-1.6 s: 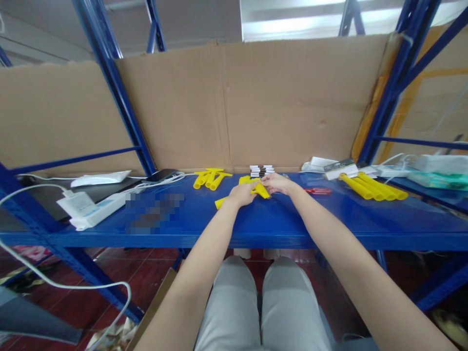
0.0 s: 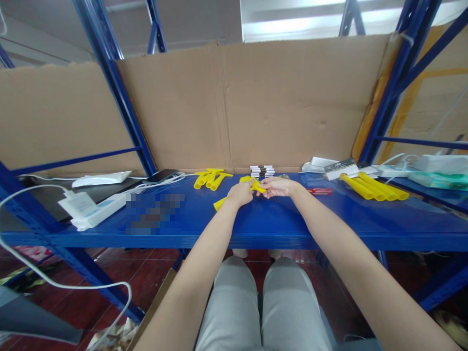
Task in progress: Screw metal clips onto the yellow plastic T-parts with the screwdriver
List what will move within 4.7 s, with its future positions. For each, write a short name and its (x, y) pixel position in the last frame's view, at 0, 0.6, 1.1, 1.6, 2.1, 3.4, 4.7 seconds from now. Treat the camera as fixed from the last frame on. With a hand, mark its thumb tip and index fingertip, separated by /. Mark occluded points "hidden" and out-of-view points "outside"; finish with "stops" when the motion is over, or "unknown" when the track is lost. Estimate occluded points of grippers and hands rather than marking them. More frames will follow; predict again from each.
left hand: (252, 191)/(254, 179) (251, 191)/(253, 183) (251, 190)/(253, 181) (255, 190)/(258, 180) (254, 191)/(258, 178) (248, 176)/(245, 173) (247, 181)/(246, 178)
right hand: (258, 188)/(258, 186) (257, 188)/(256, 187) (255, 187)/(256, 187) (256, 181)/(256, 184) (255, 181)/(256, 183) (279, 173)/(277, 174) (278, 184)/(272, 181)

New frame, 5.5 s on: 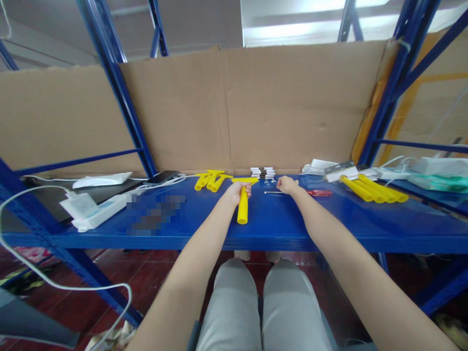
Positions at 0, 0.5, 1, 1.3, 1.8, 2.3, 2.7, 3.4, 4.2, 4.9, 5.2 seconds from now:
left hand: (250, 185)/(249, 181) (255, 189)/(255, 185) (256, 189)/(255, 186) (259, 190)/(256, 187) (256, 191)/(257, 187) (257, 190)/(257, 187) (255, 189)/(256, 186) (256, 189)/(256, 185) (253, 185)/(254, 181) stops
right hand: (279, 187)/(275, 187) (279, 186)/(275, 188) (264, 179)/(265, 180) (259, 182)/(261, 183) (260, 183)/(261, 186) (260, 184)/(261, 186) (260, 183)/(261, 186) (256, 184)/(257, 182) (263, 171)/(262, 172) (310, 197)/(313, 196) (306, 196)/(309, 196)

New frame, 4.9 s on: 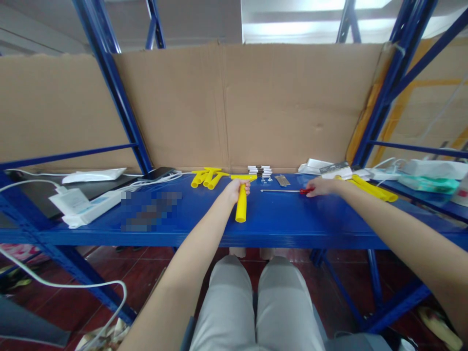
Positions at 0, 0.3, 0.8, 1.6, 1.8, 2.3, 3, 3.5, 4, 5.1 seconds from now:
yellow plastic T-part: (242, 196) (242, 196) (242, 196) (242, 198) (242, 198) (242, 198) (242, 197) (241, 196) (228, 187) (221, 184)
red-handled screwdriver: (304, 191) (304, 191) (305, 188) (300, 175) (300, 175) (299, 177) (299, 177) (300, 175) (285, 174) (283, 186)
left hand: (249, 182)/(249, 179) (249, 183)/(249, 179) (248, 184)/(248, 179) (252, 187)/(250, 183) (251, 187)/(250, 183) (251, 187)/(250, 183) (251, 187)/(250, 183) (250, 183)/(248, 180) (236, 175)/(238, 175) (233, 177)/(234, 176)
right hand: (306, 196)/(309, 195) (302, 195)/(304, 195) (304, 190)/(307, 190) (301, 177)/(296, 176) (300, 177)/(296, 176) (298, 179)/(295, 178) (299, 180)/(297, 180) (297, 178)/(296, 180) (283, 176)/(286, 176) (279, 188)/(282, 187)

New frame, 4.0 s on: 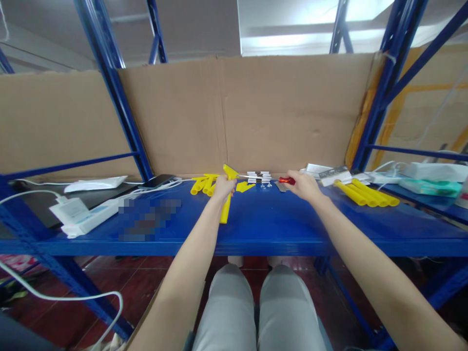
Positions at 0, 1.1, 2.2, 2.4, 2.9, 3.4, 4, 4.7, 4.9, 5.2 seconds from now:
yellow plastic T-part: (227, 193) (220, 191) (223, 186) (227, 182) (229, 191) (231, 195) (227, 200) stops
red-handled screwdriver: (284, 179) (282, 192) (283, 191) (284, 187) (285, 190) (286, 190) (284, 194) stops
left hand: (235, 181)/(237, 182) (233, 183)/(233, 182) (233, 177)/(234, 177) (237, 175)/(237, 174) (242, 179)/(241, 183) (240, 181)/(241, 184) (237, 189)/(238, 190) (237, 191)/(235, 193) stops
right hand: (282, 181)/(285, 181) (279, 194)/(281, 193) (278, 193)/(279, 192) (279, 189)/(280, 189) (282, 191)/(284, 188) (282, 191)/(285, 189) (280, 196)/(282, 193) stops

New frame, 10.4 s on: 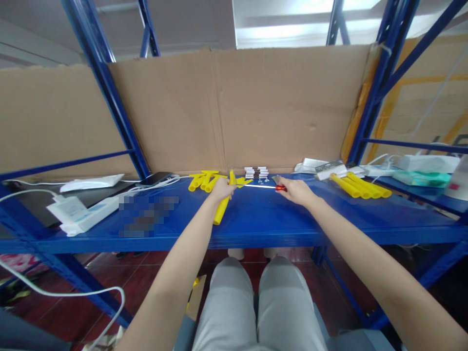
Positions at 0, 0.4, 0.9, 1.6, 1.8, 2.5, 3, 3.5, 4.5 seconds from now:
yellow plastic T-part: (225, 198) (226, 197) (226, 197) (232, 196) (231, 195) (232, 200) stops
red-handled screwdriver: (280, 188) (280, 188) (281, 188) (283, 188) (290, 187) (296, 189) stops
left hand: (233, 189)/(233, 192) (234, 188)/(234, 192) (235, 188)/(234, 192) (241, 186)/(240, 185) (239, 185)/(240, 185) (242, 190)/(240, 178) (242, 191)/(241, 179) (242, 192)/(243, 181) (243, 194)/(247, 182)
right hand: (278, 189)/(278, 187) (277, 191)/(279, 190) (277, 192)/(279, 191) (280, 191)/(281, 190) (286, 191)/(286, 190) (292, 192)/(292, 190) (284, 189)/(281, 185) (266, 182)/(261, 184) (264, 185)/(262, 186)

